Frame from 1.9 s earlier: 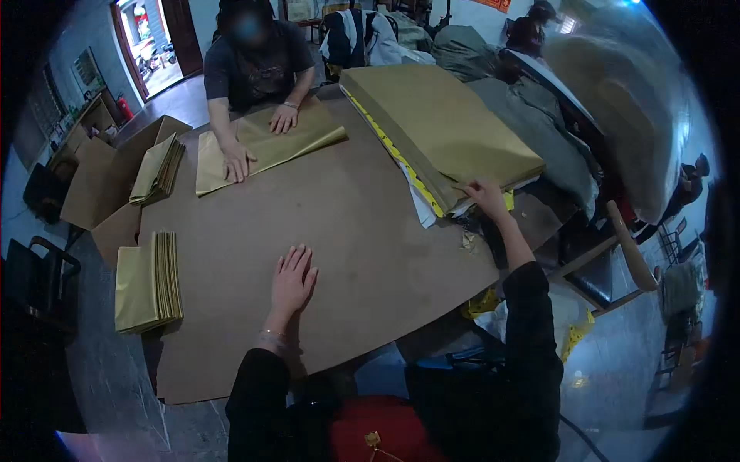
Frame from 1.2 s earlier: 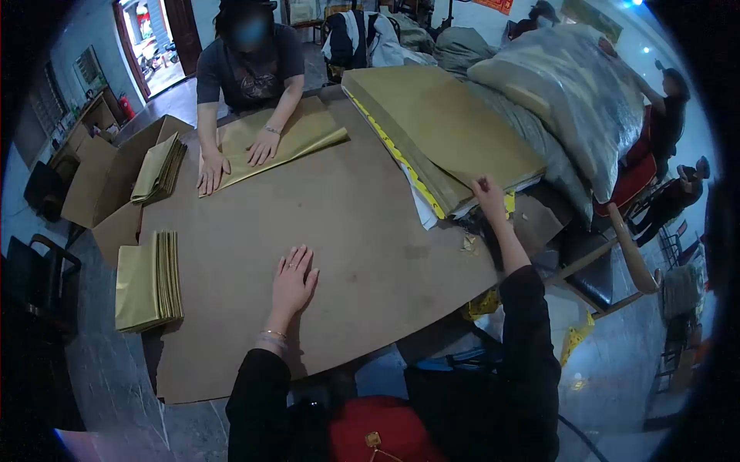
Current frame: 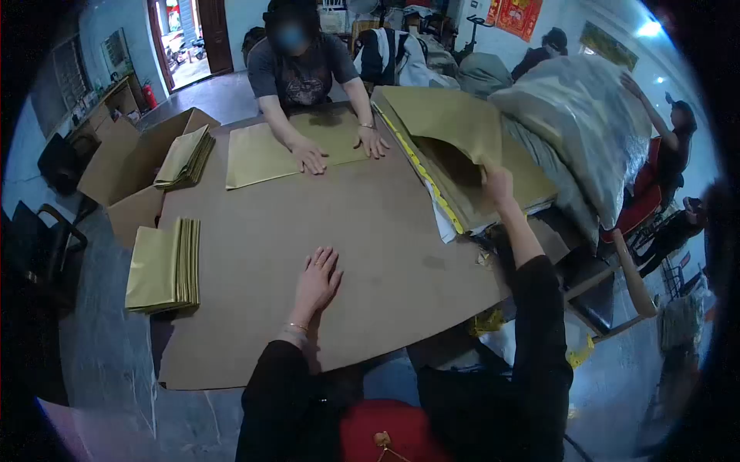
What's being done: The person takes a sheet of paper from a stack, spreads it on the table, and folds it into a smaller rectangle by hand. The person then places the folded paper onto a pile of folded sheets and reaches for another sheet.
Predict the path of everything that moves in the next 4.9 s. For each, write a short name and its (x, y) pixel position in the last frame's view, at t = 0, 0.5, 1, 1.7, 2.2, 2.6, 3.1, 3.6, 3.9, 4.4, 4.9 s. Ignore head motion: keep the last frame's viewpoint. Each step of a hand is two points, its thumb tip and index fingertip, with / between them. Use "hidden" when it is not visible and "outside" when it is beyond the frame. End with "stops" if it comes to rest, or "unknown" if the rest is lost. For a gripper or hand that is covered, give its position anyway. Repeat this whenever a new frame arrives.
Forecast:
gold paper sheet: (456, 122) (398, 227) (525, 201) (352, 315) (328, 338) (314, 307) (323, 303) (342, 300) (341, 292) (345, 289) (344, 285)
left hand: (339, 272)/(333, 253) (363, 279)/(363, 268) (397, 264)/(409, 267) (244, 324)/(221, 285) (232, 376)/(234, 358) (245, 390)/(242, 371) (244, 379)/(253, 368) (225, 331)/(231, 333) (233, 322)/(237, 333) (237, 320)/(235, 331) (237, 328)/(236, 336)
right hand: (482, 168)/(481, 164) (383, 87)/(380, 79) (618, 215)/(654, 212) (518, 353)/(511, 345) (529, 370)/(510, 349) (453, 334)/(443, 319) (447, 329)/(432, 321) (449, 282)/(441, 277) (432, 279)/(433, 278) (445, 297)/(450, 308) (439, 292)/(446, 302)

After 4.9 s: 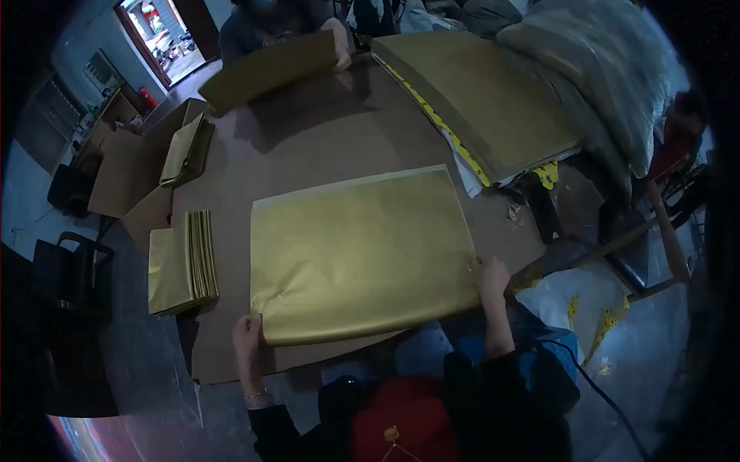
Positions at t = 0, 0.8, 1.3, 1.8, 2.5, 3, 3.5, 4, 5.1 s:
left hand: (258, 316)/(258, 323) (256, 306)/(257, 315) (259, 305)/(258, 312) (260, 304)/(259, 311) (260, 304)/(258, 312) (260, 307)/(256, 314) (262, 307)/(257, 310) (292, 301)/(292, 288) (334, 300)/(305, 279)

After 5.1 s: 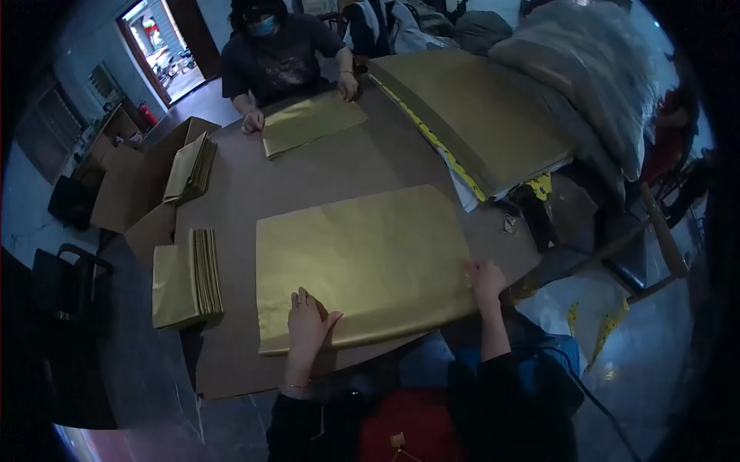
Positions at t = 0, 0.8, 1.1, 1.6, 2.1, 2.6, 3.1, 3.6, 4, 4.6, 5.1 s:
left hand: (339, 315)/(310, 295) (334, 322)/(316, 288) (343, 331)/(315, 287) (350, 332)/(312, 288) (335, 320)/(316, 296) (324, 318)/(316, 296) (323, 318)/(316, 296) (321, 314)/(306, 294) (323, 305)/(304, 287) stops
right hand: (467, 261)/(477, 270) (330, 314)/(326, 292) (343, 314)/(339, 292) (449, 273)/(454, 252) (353, 324)/(353, 302) (412, 321)/(411, 297) (489, 304)/(484, 308) (479, 298)/(481, 305) (478, 274)/(484, 275) (482, 275)/(488, 279) (482, 277)/(491, 281)

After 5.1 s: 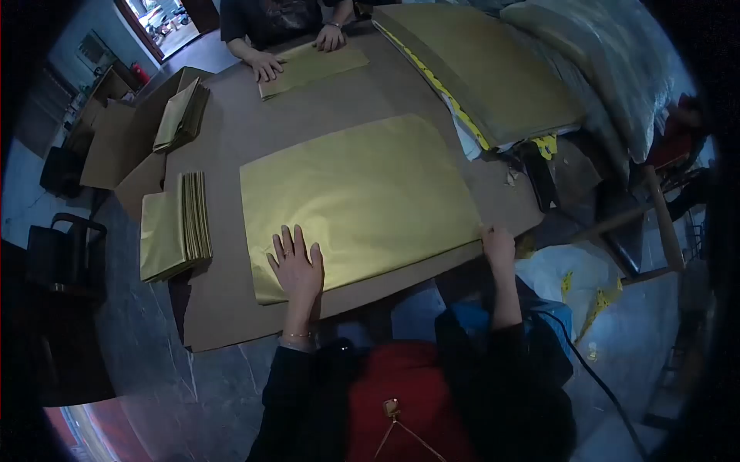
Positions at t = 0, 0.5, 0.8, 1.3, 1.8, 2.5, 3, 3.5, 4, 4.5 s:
left hand: (314, 247)/(295, 228) (314, 247)/(295, 226) (313, 246)/(294, 227) (314, 246)/(294, 227) (315, 245)/(294, 228) (277, 265)/(253, 247) (274, 263)/(256, 246) (273, 265)/(257, 248) (329, 276)/(312, 252) (382, 299)/(374, 272)
right hand: (481, 229)/(490, 234) (310, 286)/(315, 248) (359, 266)/(365, 230) (495, 206)/(506, 191) (462, 201)/(448, 191) (463, 196)/(446, 191) (298, 320)/(288, 293) (439, 268)/(440, 242) (492, 233)/(495, 227) (483, 217)/(482, 231)

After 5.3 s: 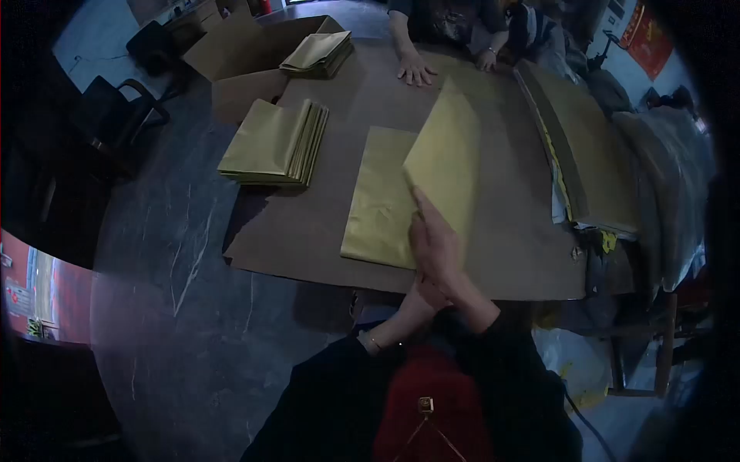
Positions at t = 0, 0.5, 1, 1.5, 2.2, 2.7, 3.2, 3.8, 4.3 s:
gold paper sheet: (425, 185) (406, 197) (406, 197) (404, 197) (404, 197) (407, 197) (406, 196) (405, 195) (411, 193)
left hand: (448, 301)/(453, 277) (445, 300)/(457, 277) (446, 300)/(455, 277) (448, 298)/(453, 276) (448, 296)/(454, 277) (448, 300)/(453, 275) (446, 302)/(454, 275) (366, 269)/(362, 258) (364, 263)/(363, 252)
right hand: (413, 218)/(416, 196) (362, 261)/(353, 240) (357, 257)/(347, 235) (354, 259)/(343, 238) (351, 265)/(344, 236) unknown

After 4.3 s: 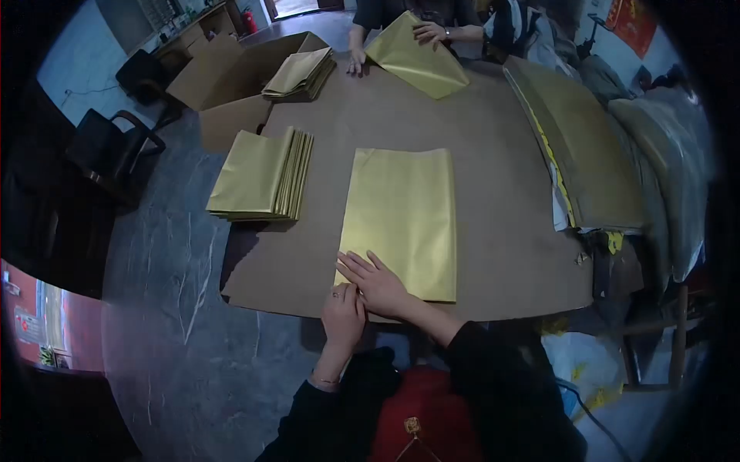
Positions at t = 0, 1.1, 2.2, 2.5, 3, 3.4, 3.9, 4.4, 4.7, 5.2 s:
left hand: (357, 297)/(354, 285) (400, 289)/(362, 263) (404, 288)/(372, 257) (403, 289)/(372, 257) (402, 290)/(371, 259) (404, 286)/(373, 254) (399, 283)/(372, 255) (398, 285)/(368, 256) (407, 293)/(372, 254) (407, 293)/(371, 256)
right hand: (355, 291)/(339, 263) (399, 263)/(390, 241) (421, 189)/(422, 171) (431, 168)/(439, 152) (436, 221)/(450, 196) (443, 273)/(455, 243) (454, 297)/(461, 256) (398, 297)/(399, 260) (416, 296)/(412, 263) (448, 171)/(449, 154)

